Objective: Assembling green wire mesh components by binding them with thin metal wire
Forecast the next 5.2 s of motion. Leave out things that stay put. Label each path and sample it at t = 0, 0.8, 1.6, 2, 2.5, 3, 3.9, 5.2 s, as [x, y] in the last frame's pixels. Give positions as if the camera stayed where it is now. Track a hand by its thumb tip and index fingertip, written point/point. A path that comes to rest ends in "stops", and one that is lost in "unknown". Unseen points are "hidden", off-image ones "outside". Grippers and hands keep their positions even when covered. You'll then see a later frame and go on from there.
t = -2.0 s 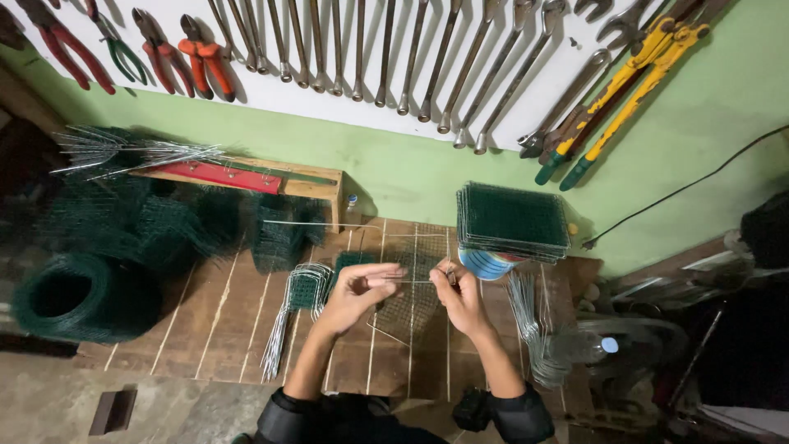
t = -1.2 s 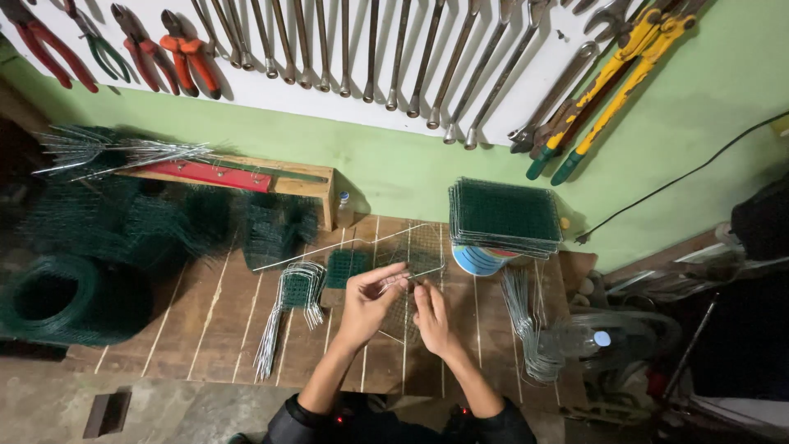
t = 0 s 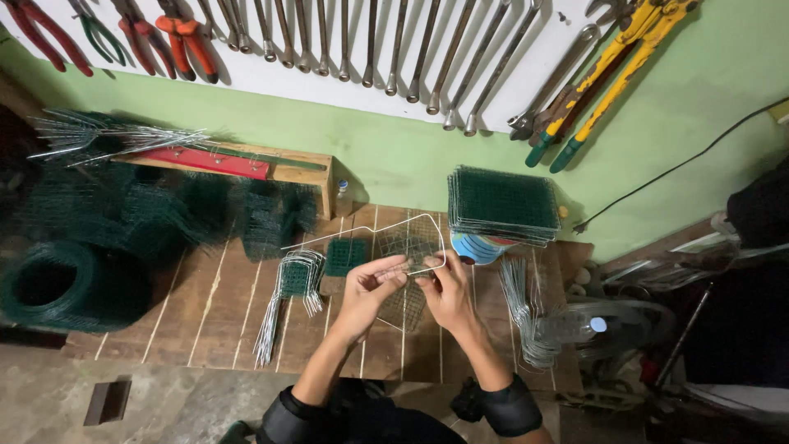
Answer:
bent silver wire frame: [404, 222] [399, 234] [412, 230] [417, 243] [417, 242] [408, 230] [414, 235] [419, 241]
red-handled pliers: [425, 269] [420, 282] [431, 274] [430, 276] [434, 279] [421, 283] [460, 284] [460, 290]
left hand: [400, 279]/[404, 258] [405, 285]/[407, 271] [407, 285]/[410, 262] [405, 293]/[411, 281] [409, 295]/[413, 284] [409, 288]/[411, 281] [405, 297]/[409, 269] [415, 299]/[413, 276]
right hand: [417, 277]/[425, 261] [417, 282]/[413, 274] [418, 288]/[427, 270] [420, 299]/[421, 274] [425, 298]/[428, 276] [421, 286]/[423, 281] [443, 273]/[443, 288] [448, 280]/[443, 291]

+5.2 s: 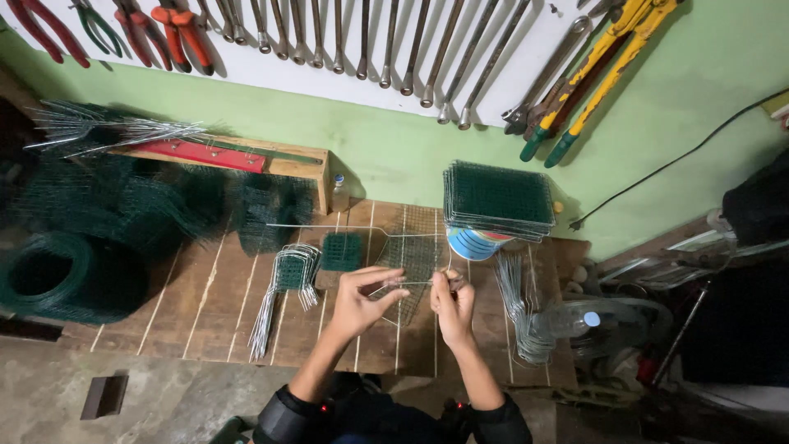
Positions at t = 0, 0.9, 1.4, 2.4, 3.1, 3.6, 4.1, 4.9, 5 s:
bent silver wire frame: [411, 236] [408, 242] [406, 244] [397, 224] [393, 229] [394, 229] [397, 222] [388, 219] [387, 221]
red-handled pliers: [451, 285] [451, 289] [447, 289] [443, 281] [427, 284] [429, 283] [431, 282] [424, 270] [423, 270]
left hand: [405, 294]/[403, 271] [395, 285]/[398, 278] [394, 286]/[394, 282] [400, 292]/[395, 260] [395, 278]/[394, 263] [393, 277]/[390, 258] [392, 271]/[389, 252] [398, 267]/[389, 246] [397, 267]/[382, 239]
right hand: [439, 275]/[434, 286] [436, 278]/[435, 289] [433, 278]/[433, 293] [434, 266]/[430, 283] [413, 272]/[412, 284] [413, 272]/[414, 282] [410, 276]/[410, 272] [409, 257]/[406, 264] [407, 258]/[406, 265]

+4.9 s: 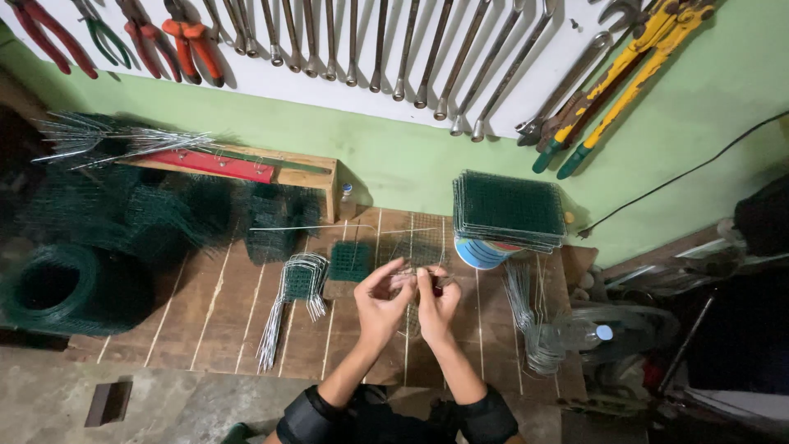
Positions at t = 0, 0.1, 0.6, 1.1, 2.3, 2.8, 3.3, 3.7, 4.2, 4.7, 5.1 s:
bent silver wire frame: [402, 232] [401, 234] [392, 229] [394, 279] [387, 258] [380, 258] [375, 253] [371, 258] [375, 256] [371, 259] [369, 261]
red-handled pliers: [438, 284] [436, 283] [440, 281] [426, 263] [429, 275] [421, 274] [409, 274] [403, 277] [406, 276] [400, 280] [399, 281]
left hand: [412, 281]/[403, 259] [411, 281]/[396, 252] [380, 272]/[374, 244] [341, 275]/[338, 214] [368, 266]/[365, 243] [366, 266]/[358, 241] [356, 259]/[350, 237] [350, 256]/[350, 238] [361, 265]/[358, 238] [357, 256]/[353, 242] [355, 263]/[351, 245]
right hand: [422, 270]/[419, 277] [421, 271]/[419, 278] [440, 257]/[428, 256] [412, 261]/[404, 251] [425, 254]/[413, 259] [416, 256]/[406, 258] [405, 254]/[395, 257] [398, 257]/[387, 260] [404, 255]/[392, 257] [393, 258]/[381, 262] [392, 260]/[380, 267]

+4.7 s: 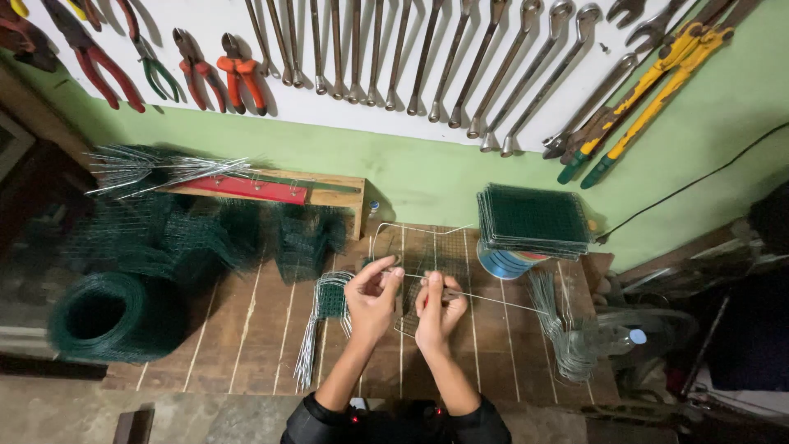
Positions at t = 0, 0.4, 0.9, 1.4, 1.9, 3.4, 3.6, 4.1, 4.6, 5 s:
left hand: [399, 274]/[395, 261] [397, 281]/[393, 264] [394, 276]/[385, 276] [397, 280]/[392, 268] [398, 280]/[398, 259] [406, 283]/[403, 273] [408, 286]/[406, 270] [405, 283]/[405, 275] [407, 279]/[402, 261] [413, 278]/[410, 261]
right hand: [437, 275]/[424, 279] [435, 277]/[423, 283] [430, 278]/[419, 286] [430, 280]/[420, 286] [433, 279]/[426, 276] [424, 279]/[418, 276] [425, 278]/[419, 277] [427, 282]/[421, 279] [421, 287]/[419, 273] [425, 281]/[425, 274]

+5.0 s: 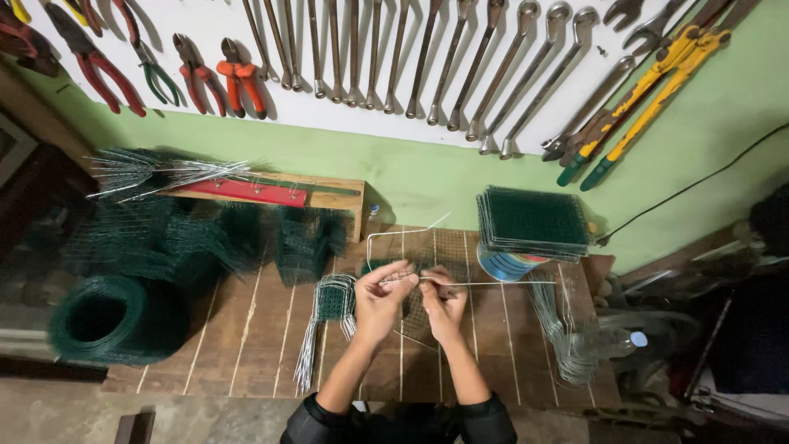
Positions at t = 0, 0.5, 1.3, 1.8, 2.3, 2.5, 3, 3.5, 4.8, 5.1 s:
bent silver wire frame: [415, 279] [416, 282] [358, 259] [347, 245] [341, 259] [343, 253] [349, 255] [332, 252] hidden hidden
red-handled pliers: [440, 290] [440, 289] [452, 303] [401, 289] [382, 289] [377, 285] [382, 285] [429, 315] [424, 300] [417, 294]
left hand: [412, 280]/[408, 263] [413, 282]/[414, 271] [361, 261]/[308, 229] [336, 273]/[332, 248] [343, 284]/[337, 260] [342, 294]/[335, 265] [353, 295]/[341, 262] [334, 291]/[322, 261] [383, 301]/[377, 297] [377, 296]/[367, 289]
right hand: [424, 284]/[424, 277] [428, 276]/[426, 276] [437, 293]/[427, 292] [385, 292]/[383, 281] [370, 288]/[372, 293] [366, 284]/[368, 288] [372, 279]/[379, 288] [419, 313]/[427, 322] [413, 295]/[415, 304] [407, 287]/[412, 295]

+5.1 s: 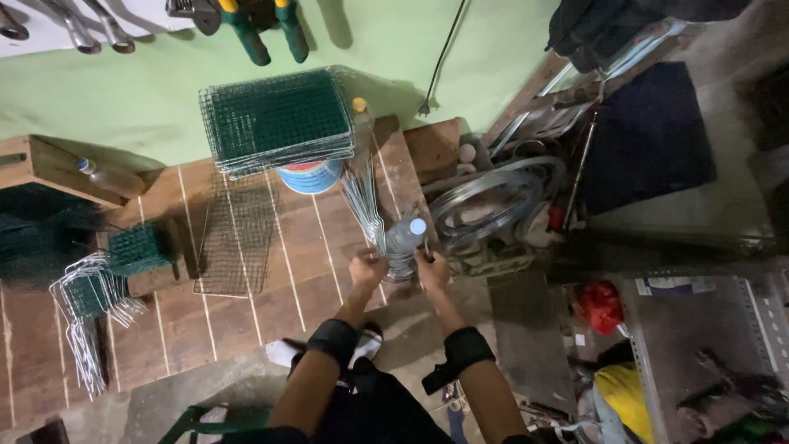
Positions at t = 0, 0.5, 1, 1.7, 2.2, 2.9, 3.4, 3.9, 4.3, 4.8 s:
red-handled pliers: [427, 255] [420, 276] [442, 277] [451, 266] [451, 265] [455, 272] [452, 276] [448, 280] [457, 276] [462, 272]
bent silver wire frame: [383, 247] [375, 235] [388, 228] [390, 226] [383, 229] [395, 224] [398, 229] [404, 225] [425, 242] [411, 231]
left hand: [386, 257]/[375, 249] [382, 254]/[378, 243] [392, 260]/[394, 240] [384, 260]/[385, 239] [384, 259]/[381, 239] [393, 259]/[398, 238] [394, 260]/[397, 243] [388, 256]/[393, 236] [407, 286]/[417, 268] [398, 273]/[408, 272]
right hand: [417, 249]/[422, 256] [412, 248]/[414, 258] [430, 256]/[428, 260] [437, 255]/[428, 251] [438, 256]/[429, 251] [449, 256]/[440, 260] [442, 257]/[435, 265] [427, 279]/[426, 276] [435, 267]/[445, 264] [445, 263]/[439, 259]

